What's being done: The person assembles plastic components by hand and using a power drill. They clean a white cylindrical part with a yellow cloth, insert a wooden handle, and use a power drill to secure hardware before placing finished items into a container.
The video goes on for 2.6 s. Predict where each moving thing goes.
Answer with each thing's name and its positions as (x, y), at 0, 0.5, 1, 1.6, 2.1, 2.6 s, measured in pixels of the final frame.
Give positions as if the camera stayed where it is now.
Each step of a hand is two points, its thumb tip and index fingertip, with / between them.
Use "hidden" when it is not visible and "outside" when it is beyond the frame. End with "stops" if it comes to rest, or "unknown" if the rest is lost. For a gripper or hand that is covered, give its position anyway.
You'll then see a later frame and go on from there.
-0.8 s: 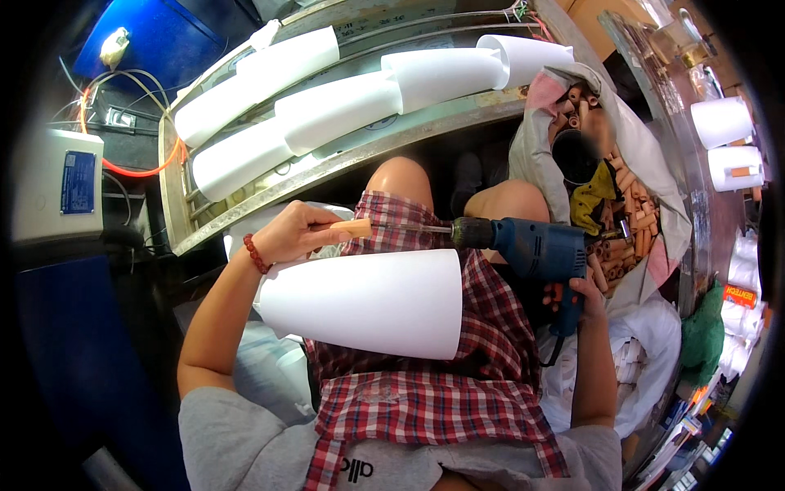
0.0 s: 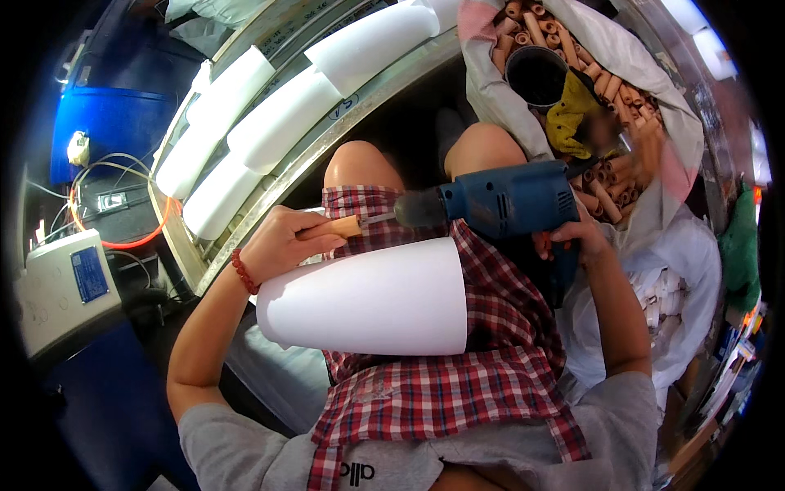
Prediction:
blue power drill: (509, 203) (515, 213) (646, 126) (625, 101) stops
white plastic cylinder with wooden handle: (365, 297) (367, 320) (386, 312) (365, 284) (342, 145) (317, 101)
small white plastic cap: hidden hidden hidden hidden (644, 261) (640, 279)
left hand: (339, 244)/(330, 234) (335, 277)/(327, 253) (344, 265)/(344, 254) (310, 240)/(328, 223) (281, 177)/(285, 188) (317, 165)/(327, 154)
right hand: (559, 238)/(538, 218) (560, 255)/(539, 230) (652, 173)/(634, 162) (680, 248)/(679, 239) (634, 260)/(639, 272) (635, 304)/(656, 269)

